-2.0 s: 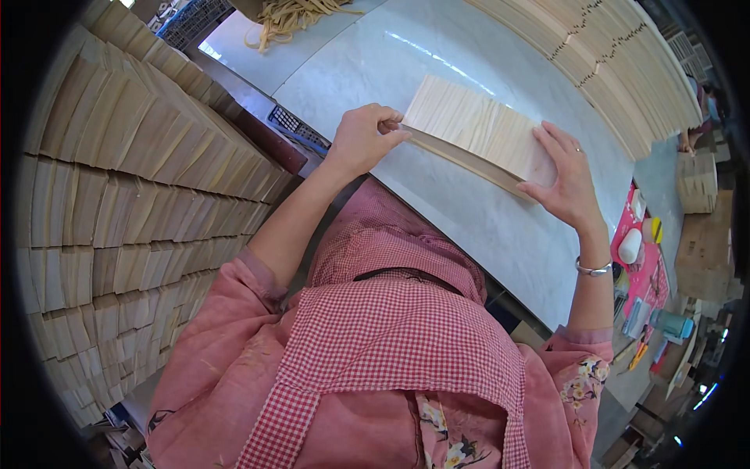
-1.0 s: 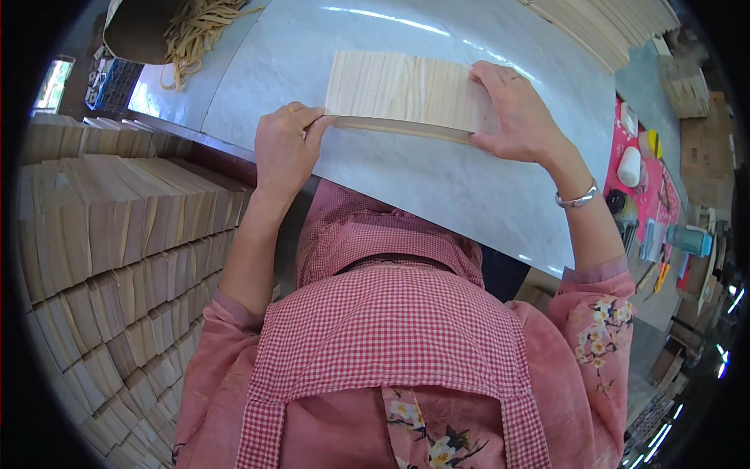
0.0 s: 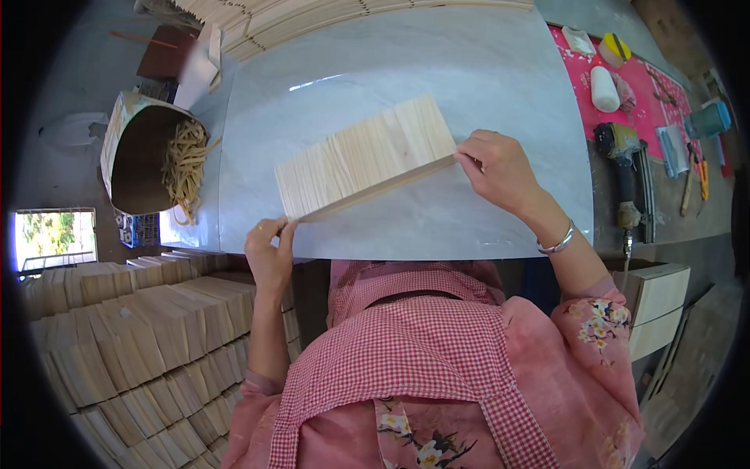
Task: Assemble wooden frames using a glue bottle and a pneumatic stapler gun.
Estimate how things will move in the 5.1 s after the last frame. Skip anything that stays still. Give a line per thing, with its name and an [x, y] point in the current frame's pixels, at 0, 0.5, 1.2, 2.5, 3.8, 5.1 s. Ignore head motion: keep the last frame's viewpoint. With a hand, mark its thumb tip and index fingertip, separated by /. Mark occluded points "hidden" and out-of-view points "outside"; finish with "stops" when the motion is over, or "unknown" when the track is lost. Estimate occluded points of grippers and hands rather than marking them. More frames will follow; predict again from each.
rectangular wooden box: [364, 157] [382, 151] [349, 162] [367, 161] [370, 164] [362, 165]
yellow pneumatic stapler gun: [626, 174] [626, 174] [626, 174] [588, 165] [513, 132] [488, 82]
left hand: [290, 227]/[285, 223] [413, 181]/[388, 155] [429, 174]/[409, 151] [447, 155]/[427, 127] [447, 157]/[431, 127] [439, 167]/[417, 124]
right hand: [466, 155]/[469, 156] [434, 116]/[436, 112] [438, 121]/[437, 113] [573, 177]/[587, 168] [495, 150]/[512, 149] [478, 102]/[500, 102]

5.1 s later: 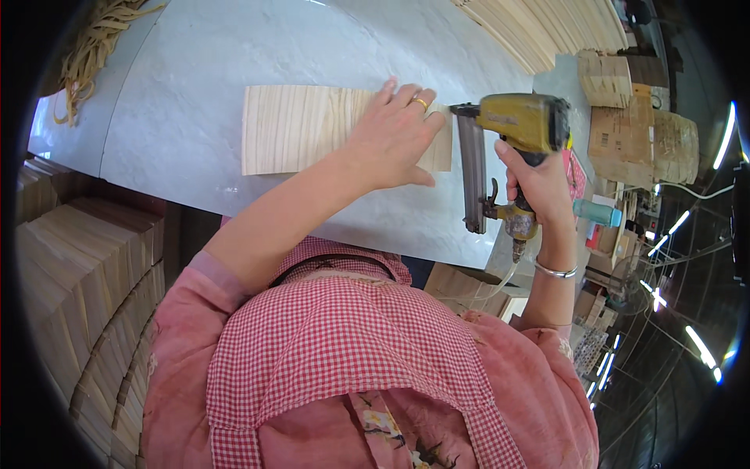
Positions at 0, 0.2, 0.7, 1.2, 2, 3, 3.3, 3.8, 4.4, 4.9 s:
rectangular wooden box: [343, 127] [350, 131] [384, 122] [388, 120] [380, 114] [347, 102] [341, 102] [354, 126] [367, 120] [414, 127]
yellow pneumatic stapler gun: [518, 143] [529, 168] [501, 194] [498, 197] [433, 199] [418, 148] [416, 138] [427, 89] [439, 77] [498, 111]
left hand: [420, 168]/[426, 122] [294, 154]/[308, 104] [339, 148]/[353, 102] [340, 147]/[353, 100] [325, 155]/[333, 93] [330, 156]/[322, 68] [321, 158]/[297, 69] [330, 148]/[282, 81] [328, 150]/[293, 93] [392, 151]/[401, 115]
right hand: [501, 150]/[508, 156] [515, 172]/[520, 174] [484, 206]/[492, 198] [476, 205]/[484, 202] [406, 224]/[422, 192] [395, 177]/[411, 148] [395, 172]/[409, 137] [408, 122]/[429, 100] [420, 106]/[438, 94] [485, 128]/[495, 120]

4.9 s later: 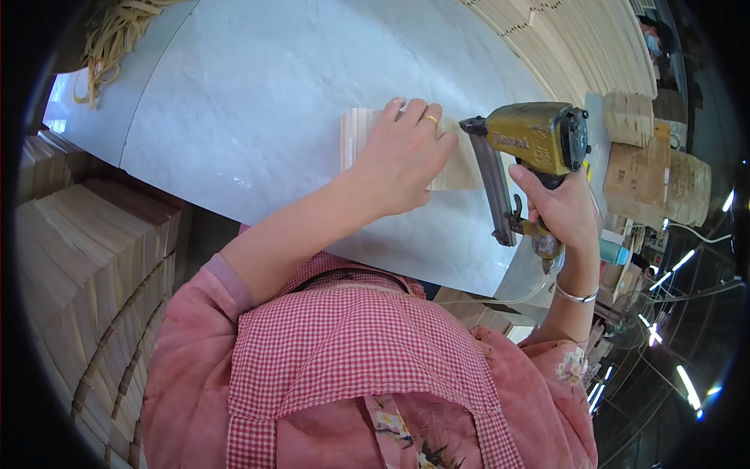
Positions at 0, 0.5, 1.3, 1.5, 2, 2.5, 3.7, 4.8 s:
rectangular wooden box: [445, 158] [446, 158] [357, 78] [253, 78] [212, 236] [222, 373] hidden hidden
yellow pneumatic stapler gun: [530, 155] [537, 133] [573, 238] [560, 272] hidden hidden hidden [567, 269]
bundle of grooved wooden strips: hidden hidden hidden hidden hidden hidden outside [487, 50]
left hand: [421, 178]/[434, 144] [419, 172]/[431, 143] [289, 83]/[309, 69] [202, 108]/[225, 99] [176, 306]/[186, 281] [228, 385]/[224, 375] [193, 268]/[188, 270] outside
right hand: [516, 171]/[525, 162] [513, 165]/[523, 153] [529, 234]/[545, 226] [525, 253]/[538, 251] [560, 219]/[564, 214] [534, 125]/[540, 113] [567, 93]/[561, 106] [556, 156]/[543, 156]

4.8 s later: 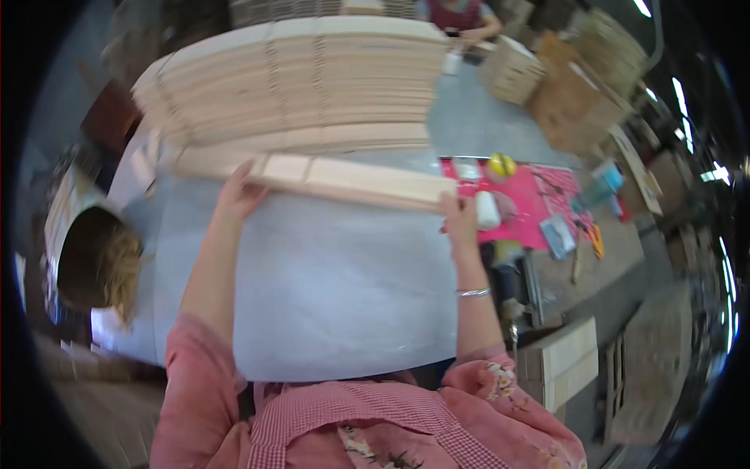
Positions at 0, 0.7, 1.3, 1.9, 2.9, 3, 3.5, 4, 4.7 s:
bundle of grooved wooden strips: [316, 177] [330, 282] [306, 262] [304, 256] [330, 290] stops
left hand: [244, 163]/[255, 170] [285, 312]/[290, 309] [217, 284]/[218, 257] [219, 291]/[216, 261] [228, 352]/[214, 323] [230, 368]/[217, 341] [210, 348]/[180, 317] [200, 343]/[173, 315] [173, 290]/[159, 282]
right hand: [450, 190]/[446, 198] [505, 268]/[519, 259] [418, 258]/[409, 234] [417, 265]/[414, 242] [422, 329]/[430, 303] [425, 346]/[432, 323] [474, 300]/[480, 290] [480, 296]/[484, 287] [478, 253]/[480, 253]

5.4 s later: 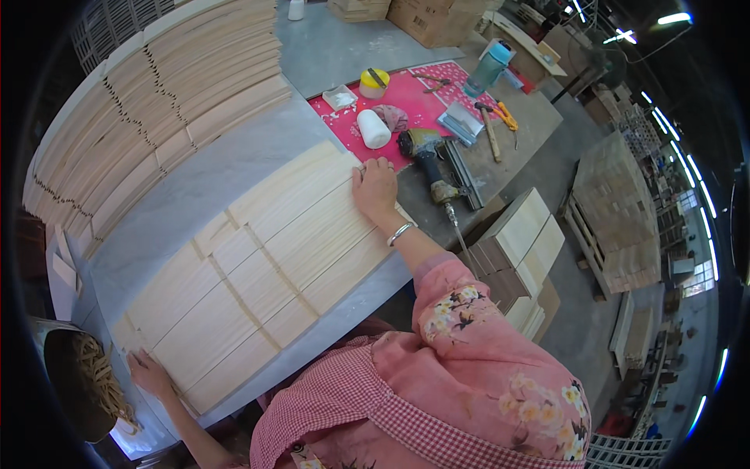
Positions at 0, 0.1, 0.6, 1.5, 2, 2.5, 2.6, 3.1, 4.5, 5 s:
bundle of grooved wooden strips: [253, 276] [254, 276] [258, 284] [253, 271] [252, 279] [247, 263] [244, 258] [243, 248] stops
white glue bottle with red nozzle: [373, 128] [373, 128] [373, 128] [373, 128] [373, 128] [373, 128] [373, 128] [373, 128] [370, 125] [304, 213]
left hand: [140, 350]/[130, 352] [137, 347]/[126, 351] [133, 338]/[122, 341] [131, 333]/[125, 336] [270, 349]/[236, 314] [293, 327]/[264, 289] [287, 321]/[259, 283] [277, 313]/[249, 274] [275, 313]/[250, 277] [325, 208]/[312, 194]
right hand: [359, 171]/[366, 169] [360, 168]/[367, 166] [343, 161]/[350, 155] [339, 155]/[352, 151] [261, 205]/[261, 186] [234, 209]/[234, 195] [230, 204]/[232, 192] [226, 197]/[228, 184] [361, 130]/[377, 114] [337, 164]/[342, 148]

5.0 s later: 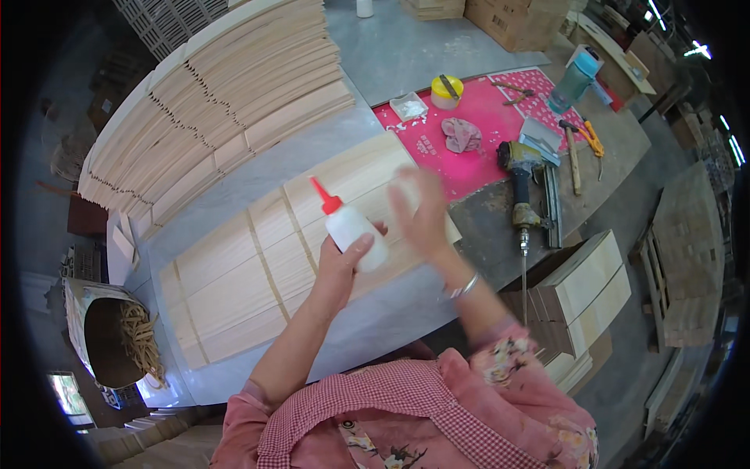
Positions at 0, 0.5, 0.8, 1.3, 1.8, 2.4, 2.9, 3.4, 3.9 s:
white glue bottle with red nozzle: [354, 236] [349, 220] [357, 226] [353, 213] [450, 173] [452, 137] [443, 133] [462, 155] [488, 194]
crumpled pinkish rag: [462, 135] [395, 158] [380, 183] [472, 144] [484, 144] stops
left hand: [376, 236]/[370, 214] [354, 241]/[334, 218] [364, 233]/[348, 208] [371, 224]/[350, 199] [403, 214]/[383, 183] unknown
right hand: [401, 185]/[409, 167] [390, 162]/[393, 150] [383, 182]/[383, 174] [451, 148]/[467, 134] [455, 187]/[471, 165] [460, 124]/[468, 132] [450, 120]/[459, 130] [470, 144]/[477, 151] [496, 185]/[504, 189]

